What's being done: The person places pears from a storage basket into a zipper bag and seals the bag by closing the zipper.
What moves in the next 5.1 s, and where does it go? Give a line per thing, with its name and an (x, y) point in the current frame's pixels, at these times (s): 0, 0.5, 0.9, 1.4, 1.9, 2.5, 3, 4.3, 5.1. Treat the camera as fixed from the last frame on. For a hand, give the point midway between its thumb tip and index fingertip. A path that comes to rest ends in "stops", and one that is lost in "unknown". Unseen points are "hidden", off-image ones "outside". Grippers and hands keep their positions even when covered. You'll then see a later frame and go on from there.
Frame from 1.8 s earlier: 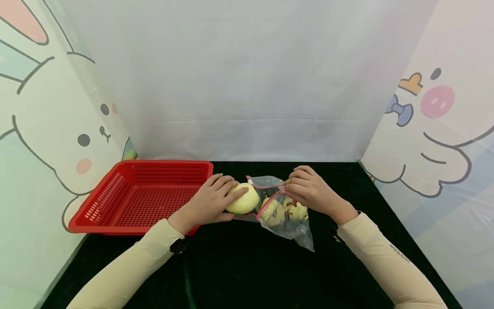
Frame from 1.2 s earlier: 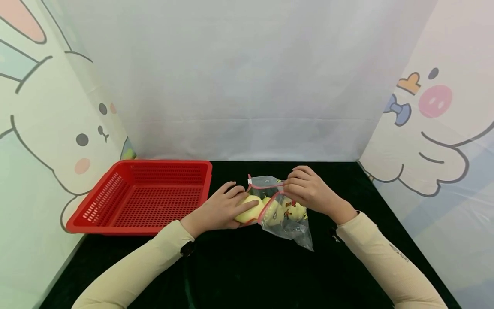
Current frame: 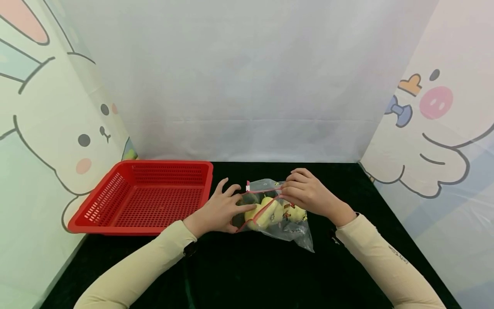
clear zipper bag with cartoon print: (278, 213) (278, 213) (278, 214) (277, 214) (277, 214) (277, 213) (275, 208) (262, 201) (261, 204)
pale yellow pear: (257, 216) (259, 220) (258, 220) (258, 220) (258, 220) (258, 216) (257, 212) (250, 230) (248, 232)
left hand: (247, 222) (247, 222) (244, 223) (234, 227) (229, 225) (232, 215) (231, 198) (233, 164) (238, 171)
right hand: (281, 199) (282, 199) (282, 199) (282, 200) (283, 199) (289, 192) (296, 181) (294, 179) (290, 185)

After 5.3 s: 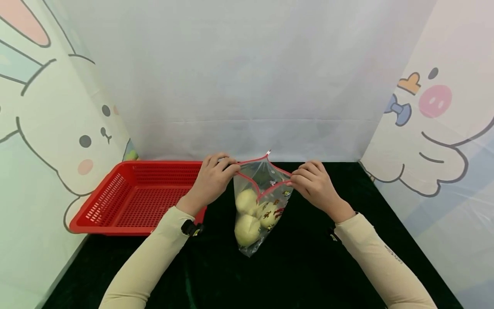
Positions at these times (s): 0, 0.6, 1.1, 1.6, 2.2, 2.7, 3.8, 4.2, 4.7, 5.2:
left hand: (237, 172) (237, 173) (241, 176) (259, 195) (258, 194) (258, 196) (260, 200) (260, 201) (252, 194) (237, 187)

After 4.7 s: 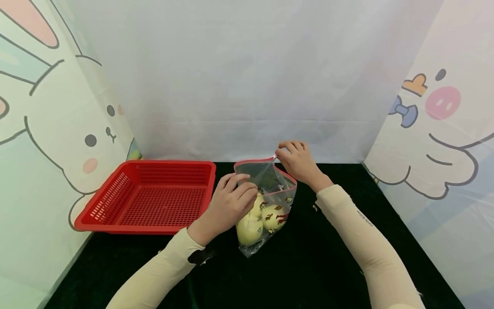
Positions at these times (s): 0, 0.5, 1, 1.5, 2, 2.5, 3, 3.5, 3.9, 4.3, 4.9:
pale yellow pear: (249, 230) (249, 226) (243, 215) (243, 212) (244, 206) (245, 207) stops
left hand: (256, 194) (241, 187) (227, 177) (217, 171) (217, 164) (218, 170) (221, 171) (248, 175) (279, 176) (302, 179) (307, 178)
right hand: (278, 156) (297, 158) (311, 164) (317, 170) (319, 170) (318, 174) (317, 178) (315, 179) stops

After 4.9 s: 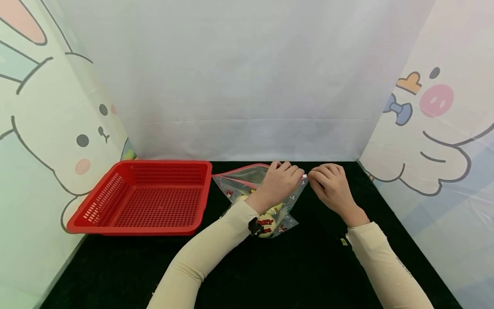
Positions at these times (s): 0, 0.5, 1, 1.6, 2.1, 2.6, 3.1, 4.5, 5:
left hand: (304, 177) (303, 176) (298, 177) (287, 179) (277, 179) (262, 179) (248, 178) (217, 177) (219, 178)

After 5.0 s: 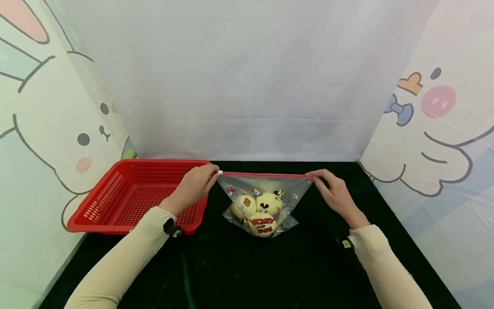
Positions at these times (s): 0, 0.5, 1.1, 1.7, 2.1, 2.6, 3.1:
clear zipper bag with cartoon print: (263, 202) (264, 199) (267, 213) (266, 203) (265, 197) stops
pale yellow pear: (243, 207) (243, 208) (246, 229) (245, 224) (245, 221) stops
left hand: (219, 177) (219, 169) (223, 175) (229, 163) stops
right hand: (314, 179) (318, 173) (319, 177) (313, 168) (304, 160) (296, 161) (295, 161)

